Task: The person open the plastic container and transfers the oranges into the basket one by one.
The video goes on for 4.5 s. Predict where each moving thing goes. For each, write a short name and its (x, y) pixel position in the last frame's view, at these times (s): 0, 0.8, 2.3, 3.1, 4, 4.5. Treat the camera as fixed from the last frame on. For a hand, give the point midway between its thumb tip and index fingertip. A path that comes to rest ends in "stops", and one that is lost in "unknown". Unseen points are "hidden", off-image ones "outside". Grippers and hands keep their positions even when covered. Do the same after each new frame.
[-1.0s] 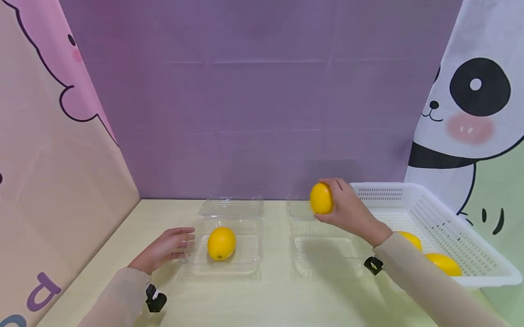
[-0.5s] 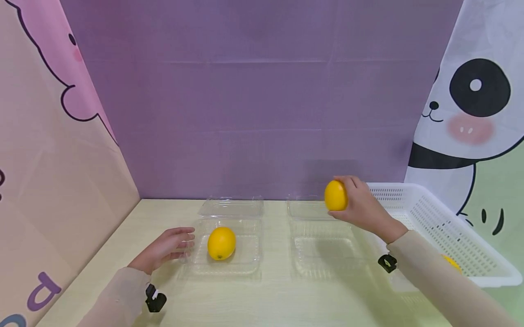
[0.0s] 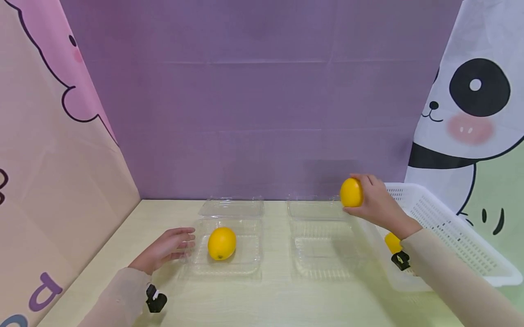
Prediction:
yellow-orange citrus fruit: (352, 193) (371, 192) (401, 217) stops
right hand: (338, 192) (357, 191) (362, 199) (347, 193) (331, 193) (316, 196)

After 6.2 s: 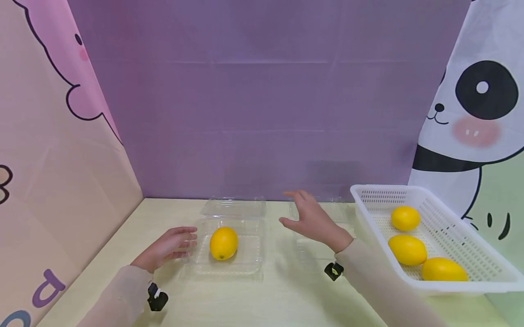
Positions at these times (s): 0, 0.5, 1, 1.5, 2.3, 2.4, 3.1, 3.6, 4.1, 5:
right hand: (274, 205) (258, 209) (244, 215) (235, 222) (220, 233) (219, 234) (214, 236) stops

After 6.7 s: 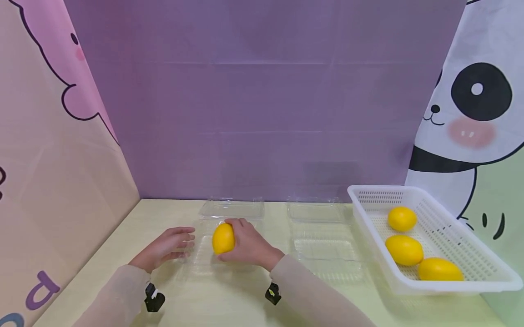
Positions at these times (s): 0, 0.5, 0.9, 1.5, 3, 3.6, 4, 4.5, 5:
yellow-orange citrus fruit: (224, 239) (233, 236) (241, 233) (257, 226) (299, 212) (314, 206) (324, 200) (339, 195) (350, 193)
right hand: (216, 237) (224, 234) (233, 231) (247, 224) (287, 211) (303, 205) (313, 199) (328, 194) (338, 192)

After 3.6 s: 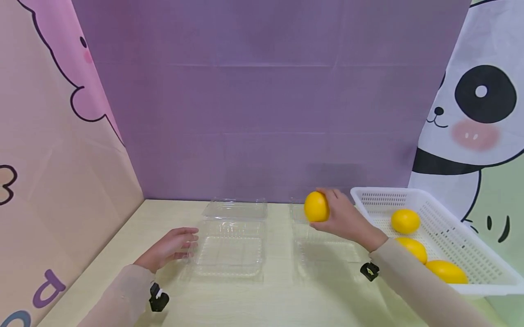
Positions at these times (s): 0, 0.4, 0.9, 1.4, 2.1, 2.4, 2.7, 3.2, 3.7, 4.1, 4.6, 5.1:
yellow-orange citrus fruit: (317, 207) (327, 201) (342, 196) (353, 194) (367, 194) (371, 195) (375, 197) (379, 201) (380, 204) (384, 225) stops
right hand: (306, 206) (316, 200) (330, 195) (340, 193) (354, 193) (358, 193) (361, 195) (365, 200) (366, 202) (366, 196) (363, 197) (361, 197)

